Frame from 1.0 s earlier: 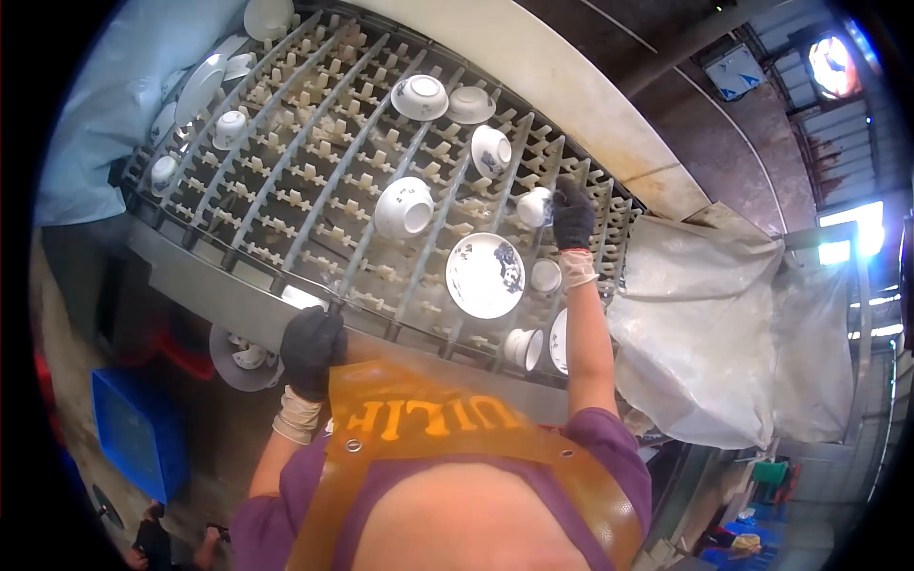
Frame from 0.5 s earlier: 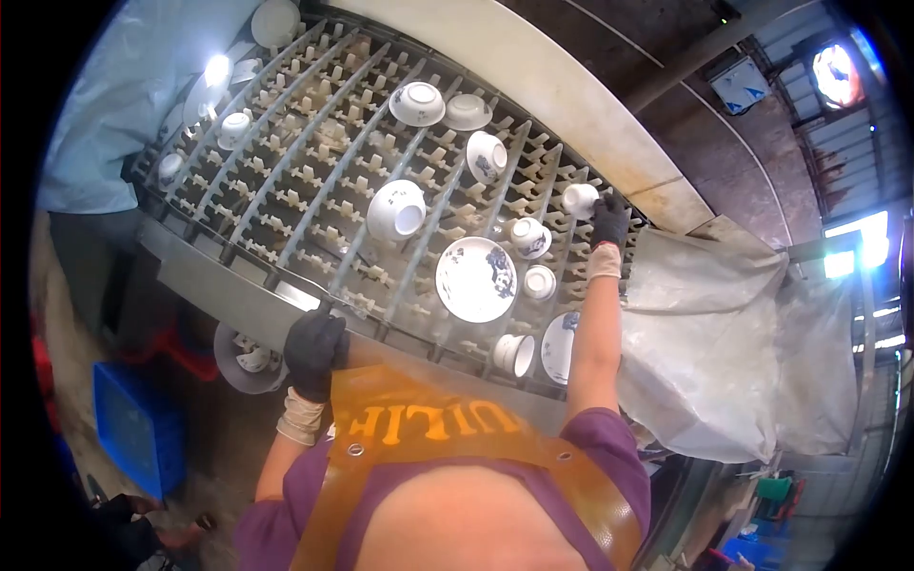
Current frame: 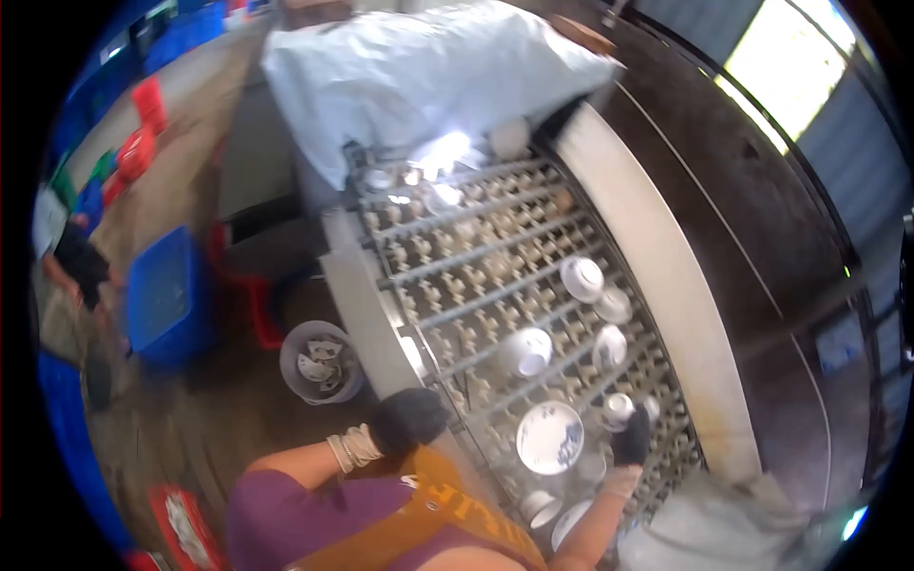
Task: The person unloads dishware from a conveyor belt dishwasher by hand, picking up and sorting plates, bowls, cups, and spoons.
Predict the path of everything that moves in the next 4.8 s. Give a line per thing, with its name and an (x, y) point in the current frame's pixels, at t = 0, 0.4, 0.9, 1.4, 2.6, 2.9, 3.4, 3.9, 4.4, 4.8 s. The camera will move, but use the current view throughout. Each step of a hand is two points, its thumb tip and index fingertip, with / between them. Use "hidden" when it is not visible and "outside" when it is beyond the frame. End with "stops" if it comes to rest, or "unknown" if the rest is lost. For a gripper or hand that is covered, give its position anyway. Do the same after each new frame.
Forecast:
white plate with blue pattern: (550, 437) (549, 441) (529, 419) stops
small white bowl: (540, 508) (540, 508) (540, 508) (540, 508) (545, 501) (560, 520) (566, 528) stops
white plate with blue pattern: hidden hidden hidden hidden outside outside outside (616, 565) (624, 521) (628, 535)
left hand: (437, 430)/(441, 423) (450, 439)/(451, 436) (456, 458)/(464, 449) (463, 469)/(471, 460) (489, 483)/(500, 475) (495, 488)/(508, 480) (506, 513)/(506, 512) (509, 523)/(514, 518) (518, 532)/(519, 529) (529, 544)/(527, 544)
right hand: (623, 418)/(631, 408) (573, 424)/(581, 413) (579, 453)/(604, 433) (590, 481)/(609, 469) (540, 515)/(559, 493) (567, 528)/(576, 511) (631, 558)/(640, 552) (638, 569)/(647, 561) (641, 522)/(658, 523) (530, 563)/(533, 550)

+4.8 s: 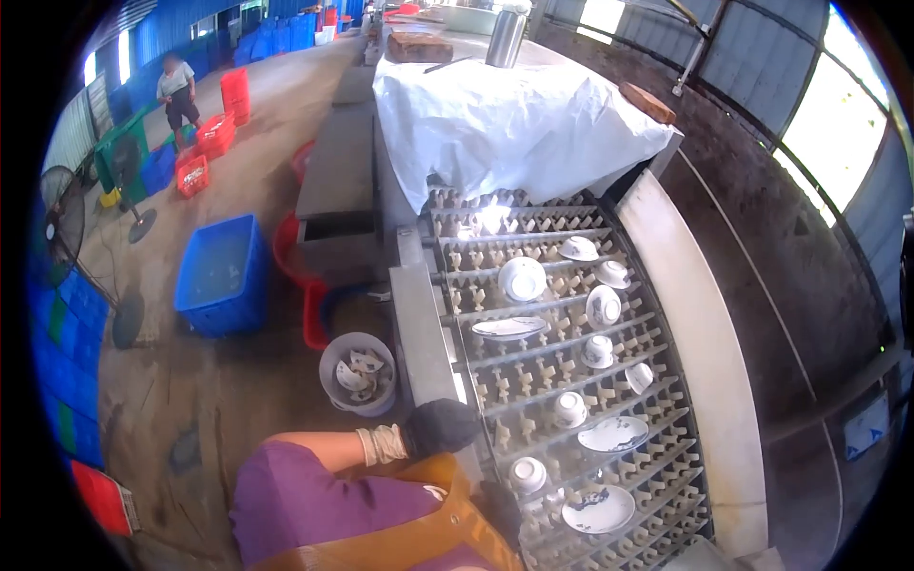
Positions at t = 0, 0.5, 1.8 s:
left hand: (471, 436)/(469, 433) (475, 449)/(474, 447) (482, 489)/(494, 481)
right hand: (474, 497)/(483, 482) (479, 503)/(486, 490) (497, 531)/(511, 519)

